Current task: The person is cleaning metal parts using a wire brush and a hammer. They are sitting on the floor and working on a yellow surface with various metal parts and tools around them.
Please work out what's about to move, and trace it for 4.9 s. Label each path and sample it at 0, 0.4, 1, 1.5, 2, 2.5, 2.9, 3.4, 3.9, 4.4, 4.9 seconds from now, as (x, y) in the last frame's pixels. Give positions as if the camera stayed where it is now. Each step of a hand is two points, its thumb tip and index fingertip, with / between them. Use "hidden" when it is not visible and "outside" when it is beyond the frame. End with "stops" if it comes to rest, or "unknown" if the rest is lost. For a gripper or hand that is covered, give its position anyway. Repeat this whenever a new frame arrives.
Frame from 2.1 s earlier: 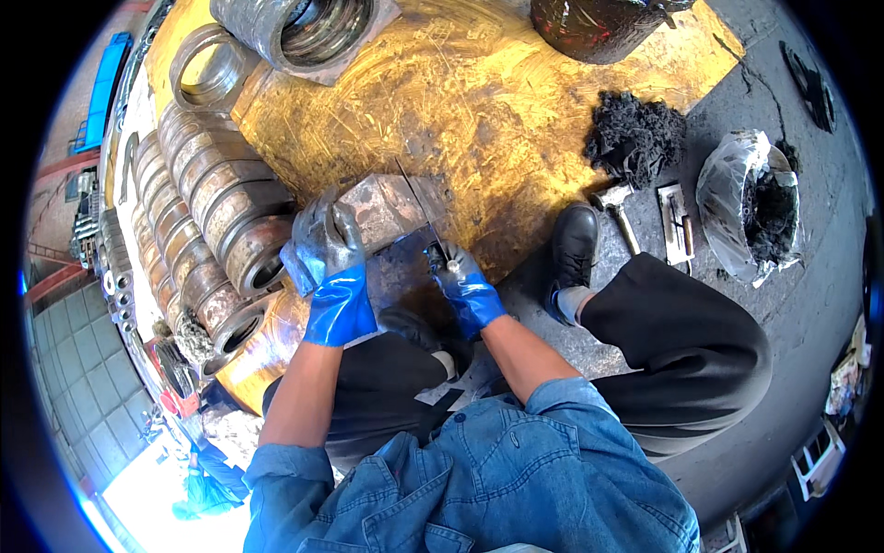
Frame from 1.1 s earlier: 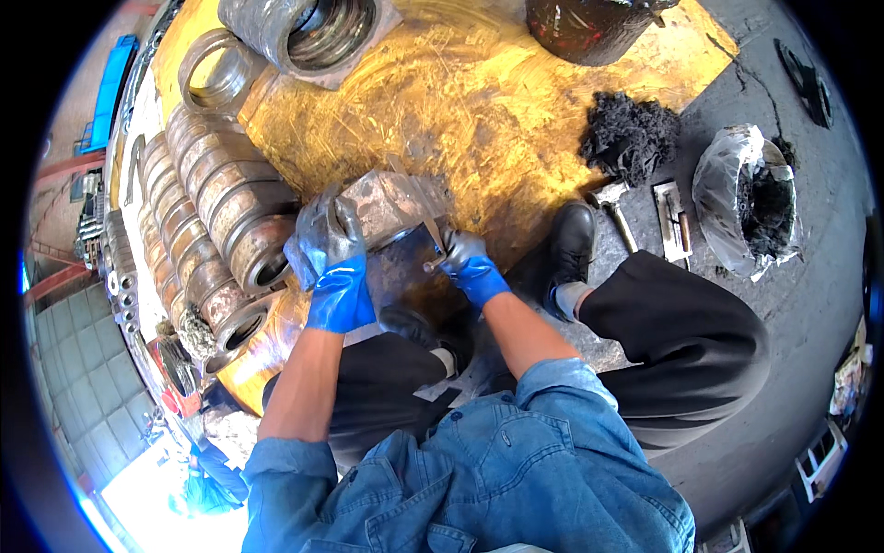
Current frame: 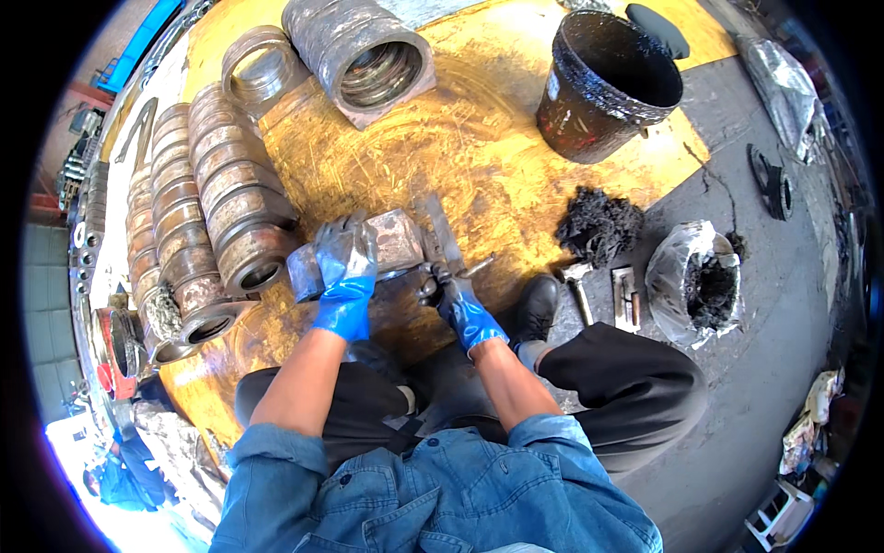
T-shaped flat metal scraper tool: (442, 242) (685, 93) (612, 416) (571, 393) hidden hidden hidden hidden hidden hidden hidden
rectangular steel trowel with wooden handle: (624, 299) (624, 299) (624, 299) (624, 299) (624, 299) (624, 299) (608, 279) (574, 241) (420, 356) (408, 369) (417, 341)
left hand: (372, 229)/(363, 212) (367, 223)/(359, 207) (371, 228)/(359, 206) (360, 236)/(344, 215) (366, 223)/(357, 206) (376, 225)/(370, 210) stops
right hand: (437, 259)/(425, 266) (679, 153)/(653, 131) (616, 407)/(609, 406) (596, 401)/(598, 402) (635, 310)/(654, 308) (625, 288)/(641, 280) (681, 284)/(690, 274) (629, 237)/(627, 219) (441, 355)/(436, 349) (431, 368)/(431, 361) (430, 334)/(442, 332)

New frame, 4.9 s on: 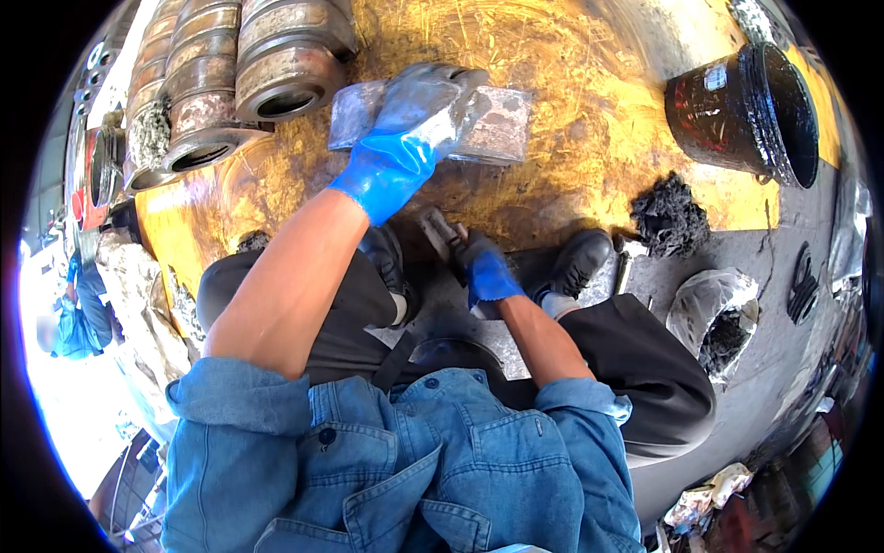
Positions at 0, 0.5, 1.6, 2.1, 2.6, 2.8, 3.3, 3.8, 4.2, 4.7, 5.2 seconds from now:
rectangular steel trowel with wooden handle: (447, 243) (512, 207) (515, 227) (517, 173) (523, 152) (525, 148) (521, 129) (520, 115) (524, 114) (542, 112) (522, 112)
right hand: (457, 237)/(469, 238) (526, 207)/(528, 208) (507, 225)/(512, 227) (510, 176)/(511, 182) (510, 168)/(517, 164) (514, 164)/(520, 162) (514, 139)/(521, 141) (511, 133)/(517, 131) (524, 130)/(531, 131) (540, 137)/(548, 125) (509, 131)/(508, 116)

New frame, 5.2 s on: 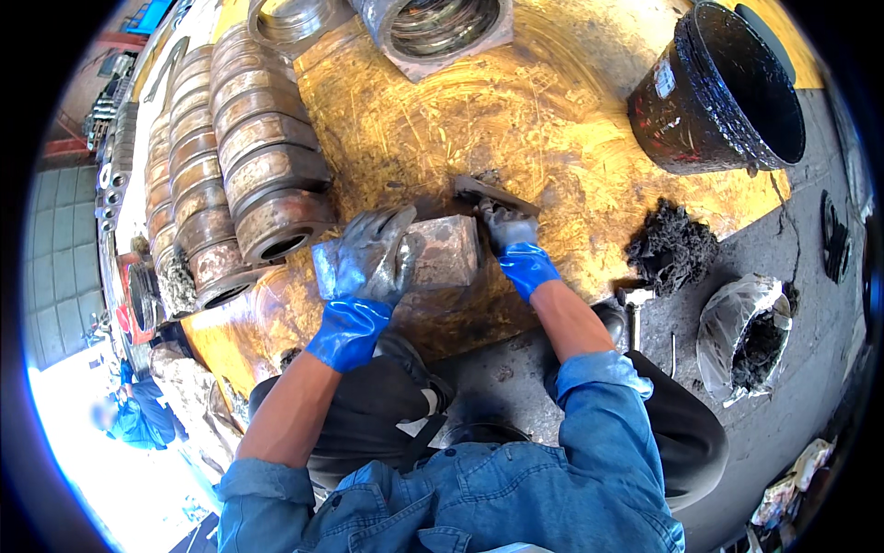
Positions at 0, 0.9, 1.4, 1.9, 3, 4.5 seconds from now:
rectangular steel trowel with wooden handle: (495, 196) (482, 188) (501, 164) (573, 229) (679, 136) (492, 255)
left hand: (417, 242)/(411, 213) (417, 240)/(410, 213) (418, 241)/(410, 215) (422, 239)/(415, 211) (416, 231)/(414, 207) (518, 333)/(537, 308)
right hand: (490, 216)/(486, 200) (469, 203)/(476, 201) (511, 172)/(513, 159) (575, 228)/(576, 214) (704, 136)/(691, 118) (544, 273)/(507, 222)

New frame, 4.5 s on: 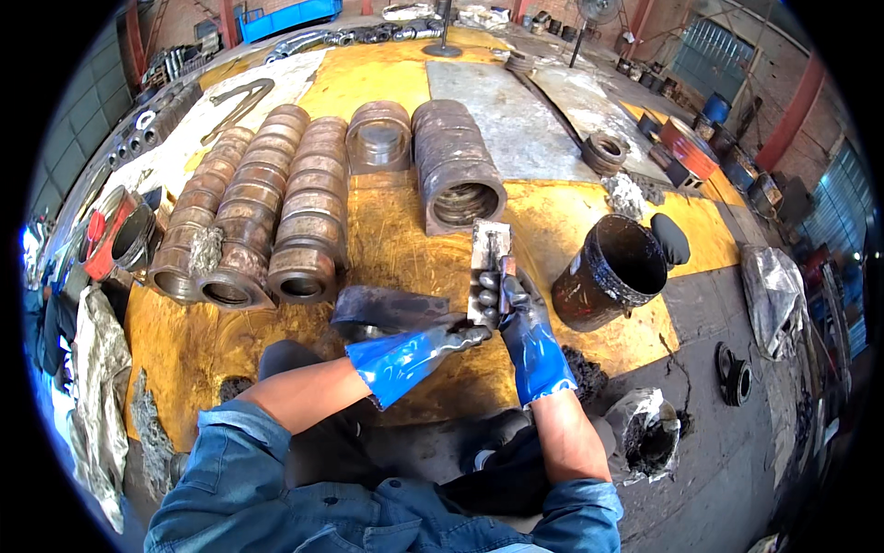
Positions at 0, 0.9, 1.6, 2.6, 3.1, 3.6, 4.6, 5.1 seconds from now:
rectangular steel trowel with wooden handle: (489, 272) (468, 282) (467, 302) (464, 344) (460, 365) (468, 360) (500, 313) (484, 320)
left hand: (481, 331)/(489, 330) (464, 290)/(463, 298) (438, 290)/(438, 295) (431, 335)/(438, 331) (439, 361)/(443, 360) (451, 352)/(460, 352) (452, 297)/(458, 297) (454, 309)/(459, 306)
right hand: (507, 274)/(495, 267) (483, 287)/(466, 286) (475, 339)/(463, 315) (476, 376)/(470, 357) (461, 388)/(465, 373) (456, 388)/(452, 371) (495, 314)/(494, 311) (486, 317)/(480, 318)

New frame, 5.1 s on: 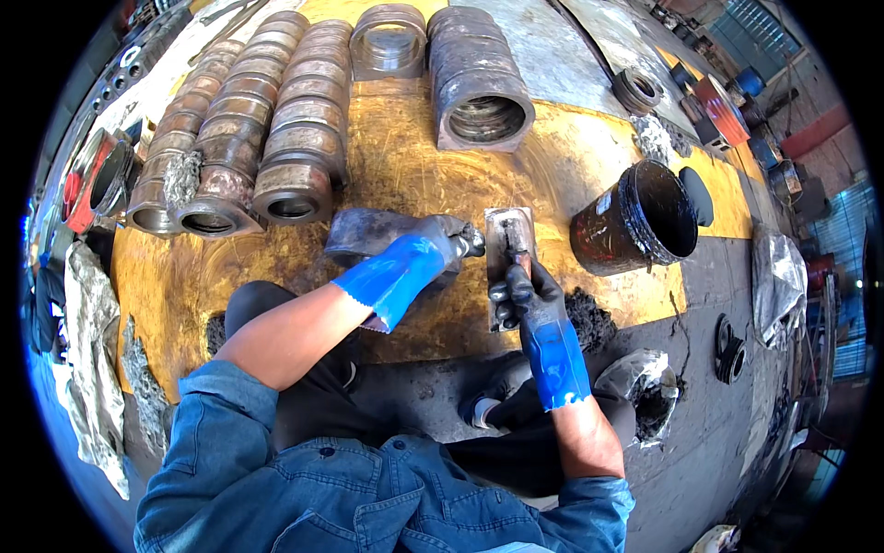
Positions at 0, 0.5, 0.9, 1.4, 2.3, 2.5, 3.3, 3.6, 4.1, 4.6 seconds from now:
rectangular steel trowel with wooden handle: (511, 265) (498, 282) (502, 285) (502, 284) (501, 270) (501, 271) (489, 291) (498, 291) stops
left hand: (473, 244)/(478, 240) (463, 257)/(467, 261) (461, 261)/(464, 264) (467, 260)/(461, 267) (456, 263)/(461, 262) (456, 263)/(460, 263) (458, 262)/(462, 247) (450, 256)/(455, 228) (460, 242)/(482, 201) (460, 234)/(480, 202)
right hand: (515, 263)/(505, 261) (509, 275)/(501, 274) (512, 279)/(502, 277) (513, 278)/(503, 277) (504, 284)/(494, 275) (506, 286)/(494, 276) (501, 292)/(490, 285) (512, 289)/(500, 282) (516, 282)/(504, 287) (516, 280)/(503, 286)

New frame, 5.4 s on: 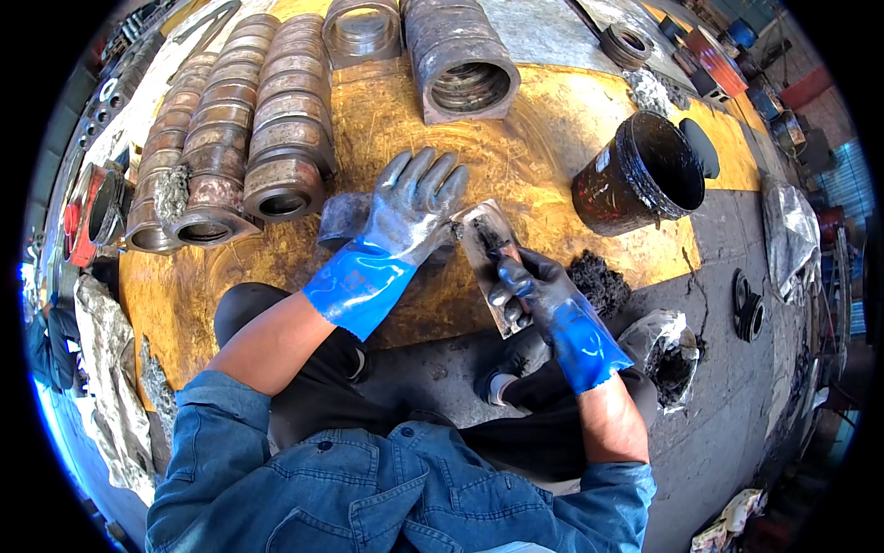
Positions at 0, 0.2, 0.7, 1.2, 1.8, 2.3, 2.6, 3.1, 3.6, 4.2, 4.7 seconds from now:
rectangular steel trowel with wooden handle: (496, 265) (492, 266) (500, 261) (486, 268) (533, 240) (671, 234) (741, 316) (689, 382) (636, 405) (575, 411) (582, 358)
left hand: (447, 216)/(464, 173) (441, 208)/(462, 176) (443, 219)/(454, 166) (448, 210)/(454, 166) (441, 213)/(438, 155) (416, 192)/(387, 150) (390, 190)/(373, 158) (356, 189)/(349, 160) (365, 190)/(365, 162) (386, 197)/(378, 172) (367, 193)/(356, 167)
right hand: (503, 252)/(491, 260) (497, 257)/(485, 261) (508, 257)/(498, 259) (495, 266)/(485, 266) (574, 228)/(544, 232) (708, 245)/(686, 239) (754, 318)/(748, 309) (684, 387)/(690, 383) (648, 397)/(641, 396) (583, 407)/(580, 404) (569, 400)/(568, 406)

